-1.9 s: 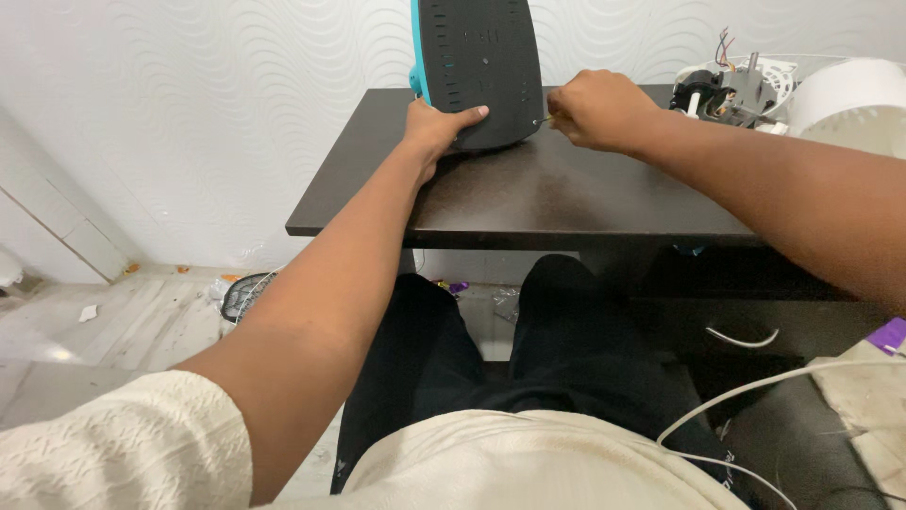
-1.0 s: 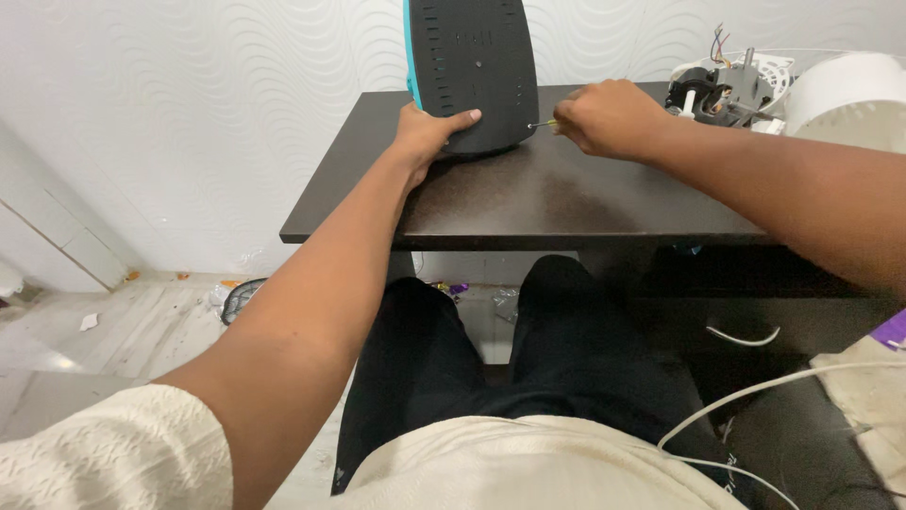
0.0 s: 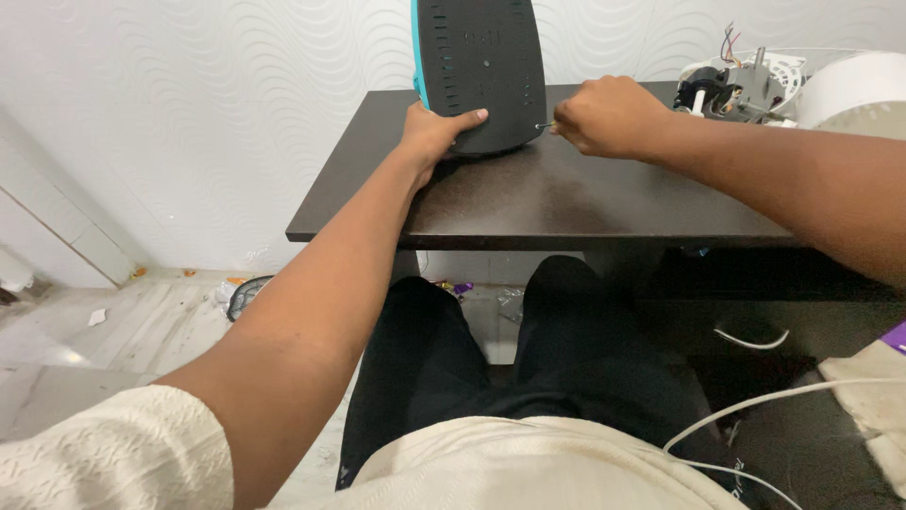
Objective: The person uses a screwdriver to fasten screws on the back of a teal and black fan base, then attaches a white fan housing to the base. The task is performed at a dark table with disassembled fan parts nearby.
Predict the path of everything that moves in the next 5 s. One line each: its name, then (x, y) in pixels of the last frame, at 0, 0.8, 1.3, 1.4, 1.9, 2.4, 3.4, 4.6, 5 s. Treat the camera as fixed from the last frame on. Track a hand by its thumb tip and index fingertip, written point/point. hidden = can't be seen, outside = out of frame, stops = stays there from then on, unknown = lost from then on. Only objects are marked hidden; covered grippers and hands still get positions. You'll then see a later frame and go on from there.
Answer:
yellow-handled screwdriver: (561, 125) (561, 126) (568, 127) (569, 127) (560, 121) (560, 120) (562, 127) (581, 122) (566, 125)
left hand: (484, 117)/(466, 105) (483, 117)/(466, 105) (482, 114)/(467, 103) (482, 116)/(465, 105) (480, 115)/(465, 105) (482, 116)/(467, 104) (482, 119)/(468, 107) (549, 128)/(558, 133) (556, 119)/(560, 125)
right hand: (560, 133)/(580, 129) (561, 133)/(584, 128) (567, 139)/(574, 122) (563, 135)/(567, 122) (552, 115)/(565, 132) (559, 130)/(578, 122) (560, 118)/(573, 137) (569, 122)/(574, 114) (572, 127)/(576, 109)

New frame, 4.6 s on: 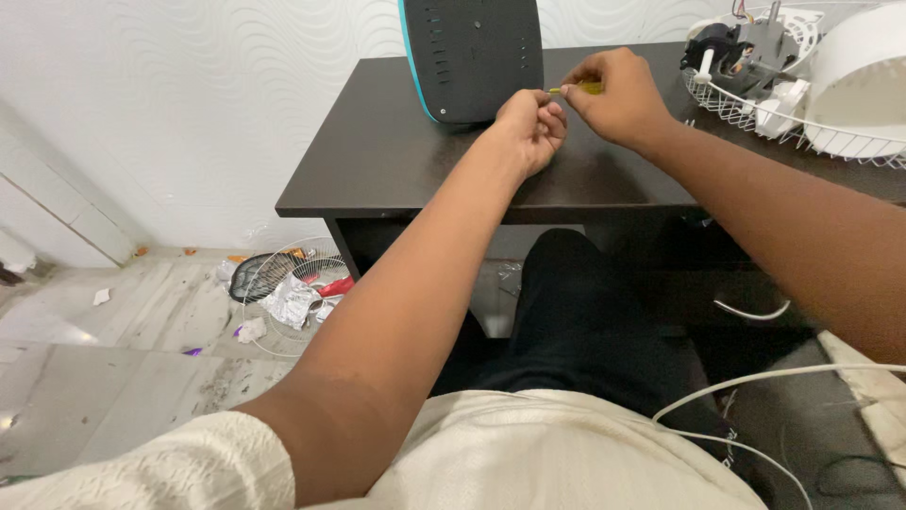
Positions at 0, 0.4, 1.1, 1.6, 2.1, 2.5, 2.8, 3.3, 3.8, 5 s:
teal and black fan base: (474, 35) (474, 35) (474, 35) (471, 27) (466, 28) (467, 32) (469, 53) (470, 52) (486, 38) (529, 7)
yellow-handled screwdriver: (578, 88) (563, 91) (562, 88) (559, 85) (562, 100) (580, 59) (604, 59) (614, 67) (629, 59) (649, 58)
small silver screw: hidden hidden (526, 90) (530, 90) (524, 93) (482, 128) (414, 128) outside hidden hidden
left hand: (545, 96)/(554, 101) (553, 86)/(557, 92) (442, 48)/(388, 19) (443, 82)/(413, 51) (434, 75)/(403, 46) (387, 27)/(367, 26) outside (449, 104)/(402, 72) (408, 21)/(408, 32) (518, 83)/(478, 49)
right hand: (566, 88)/(571, 79) (568, 93)/(573, 74) (561, 96)/(567, 83) (566, 85)/(567, 74) (581, 95)/(586, 102) (585, 67)/(592, 85) (580, 60)/(593, 96) (593, 71)/(585, 74) (593, 53)/(610, 23) (611, 51)/(602, 66)

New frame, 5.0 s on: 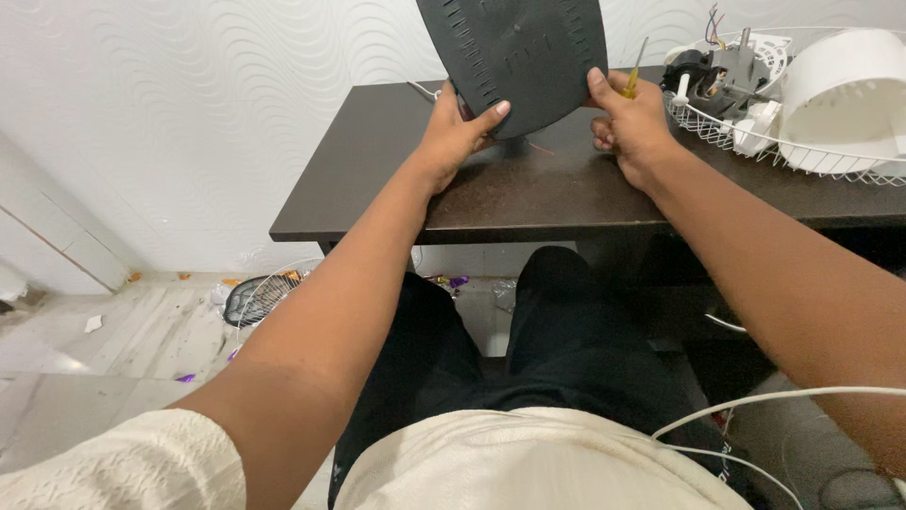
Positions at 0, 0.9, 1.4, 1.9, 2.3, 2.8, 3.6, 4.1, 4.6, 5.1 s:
teal and black fan base: (517, 34) (531, 40) (531, 51) (532, 56) (531, 55) (533, 51) (531, 50) (531, 47) (541, 41) (548, 40)
yellow-handled screwdriver: (633, 81) (620, 90) (617, 91) (639, 111) (687, 131) (674, 132) (669, 130) (560, 109) (553, 106) (551, 107)
small silver screw: (666, 143) (666, 143) (666, 143) (666, 144) (665, 145) (665, 147) (582, 138) (532, 132) (520, 131) (518, 128)
left hand: (507, 106)/(469, 73) (496, 139)/(478, 76) (508, 123)/(483, 87) (510, 123)/(480, 89) (510, 124)/(482, 93) (509, 123)/(478, 94) (503, 109)/(482, 100) (506, 109)/(477, 96) (502, 118)/(483, 110) (510, 120)/(488, 94)
right hand: (596, 74)/(588, 89) (587, 86)/(588, 100) (584, 96)/(584, 103) (613, 119)/(622, 114) (655, 149)/(690, 122) (667, 154)/(679, 133) (662, 147)/(679, 136) (533, 132)/(540, 131) (526, 133)/(528, 125) (521, 134)/(523, 125)

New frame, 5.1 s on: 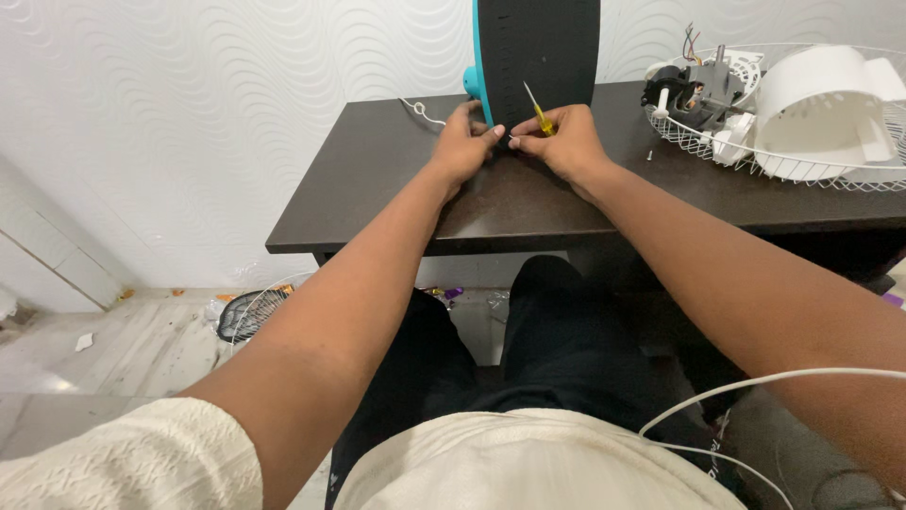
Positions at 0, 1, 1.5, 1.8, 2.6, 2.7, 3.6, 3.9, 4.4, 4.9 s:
teal and black fan base: (537, 54) (536, 51) (522, 58) (511, 58) (510, 58) stops
yellow-handled screwdriver: (541, 118) (537, 120) (531, 120) (532, 132) (532, 141) (533, 140) (523, 147) (515, 146) (521, 147) (522, 147)
left hand: (501, 130)/(480, 105) (509, 122)/(489, 110) (499, 122)/(485, 122) (494, 122)/(479, 128) (495, 121)/(482, 116) (495, 122)/(480, 116) (489, 123)/(478, 120) (489, 122)/(475, 118) (489, 121)/(474, 117) (484, 114)/(475, 119)
right hand: (512, 144)/(514, 135) (511, 144)/(522, 142) (522, 130)/(535, 120) (532, 135)/(533, 127) (527, 143)/(530, 139) (527, 140)/(531, 138) (516, 152)/(533, 135) (512, 146)/(533, 146) stops

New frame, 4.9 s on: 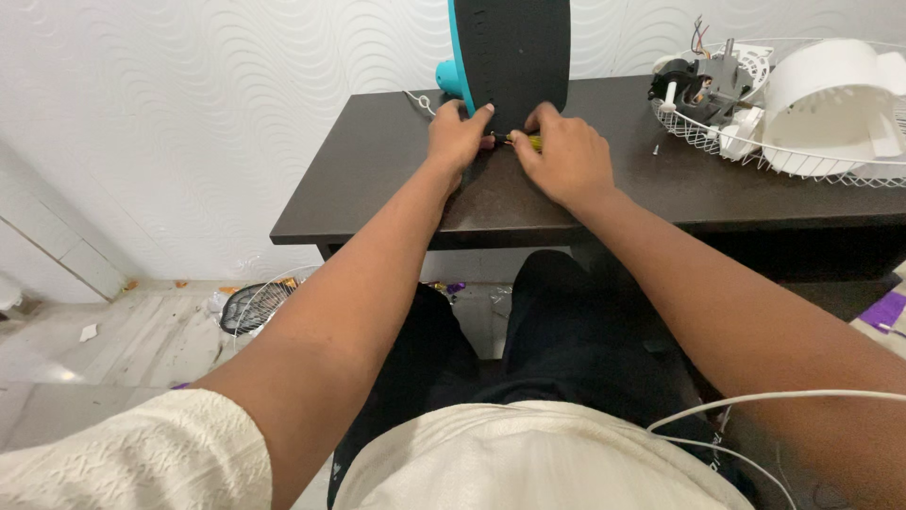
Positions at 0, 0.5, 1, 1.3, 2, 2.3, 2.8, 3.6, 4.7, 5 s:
yellow-handled screwdriver: (527, 140) (515, 136) (530, 128) (525, 131) (515, 122) (508, 123) (505, 121) (505, 121) (495, 118) (499, 115)
left hand: (488, 107)/(479, 113) (480, 93)/(477, 115) (497, 125)/(505, 138) (514, 127)/(525, 134) (498, 113)/(515, 127) (497, 116)/(511, 125) (493, 112)/(507, 127) (491, 115)/(502, 127) (489, 106)/(505, 117) (493, 103)/(501, 118)
right hand: (516, 139)/(536, 136) (520, 131)/(538, 137) (531, 131)/(545, 125) (525, 123)/(542, 131) (524, 122)/(528, 115) (518, 121)/(528, 123) (515, 130)/(521, 122) (516, 130)/(530, 135) (504, 118)/(523, 125) (509, 120)/(517, 99)

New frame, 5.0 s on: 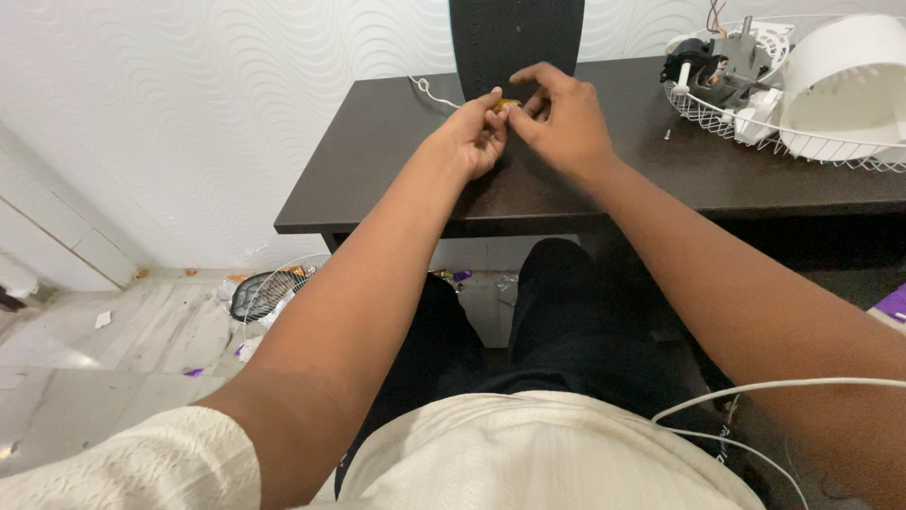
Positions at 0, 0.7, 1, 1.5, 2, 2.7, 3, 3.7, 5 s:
teal and black fan base: (515, 31) (510, 29) (515, 28) (517, 26) (519, 27) (519, 31) (518, 31) (485, 34) (485, 34)
yellow-handled screwdriver: (501, 105) (499, 110) (500, 111) (498, 116) (498, 119) (500, 118) (498, 122) (673, 96) (548, 97)
small silver screw: hidden (469, 105) (472, 104) (476, 105) (480, 107) (478, 110) (477, 108) (439, 112) (439, 112)
small silver screw: (668, 135) (668, 135) (668, 135) (668, 135) (668, 135) (668, 135) (668, 135) hidden (518, 123)
left hand: (495, 91)/(504, 107) (459, 69)/(457, 67) (463, 76)/(457, 74) (466, 76)/(458, 77) (469, 75)/(460, 80) (470, 76)/(459, 84) (465, 80)/(455, 86) (513, 84)/(511, 70) (519, 126)/(522, 120)
right hand: (512, 110)/(520, 87) (512, 112)/(517, 106) (512, 113)/(517, 104) (506, 113)/(513, 111) (503, 119)/(520, 135) (498, 122)/(519, 129) (503, 116)/(520, 141) (657, 116)/(682, 108) (517, 125)/(529, 127)

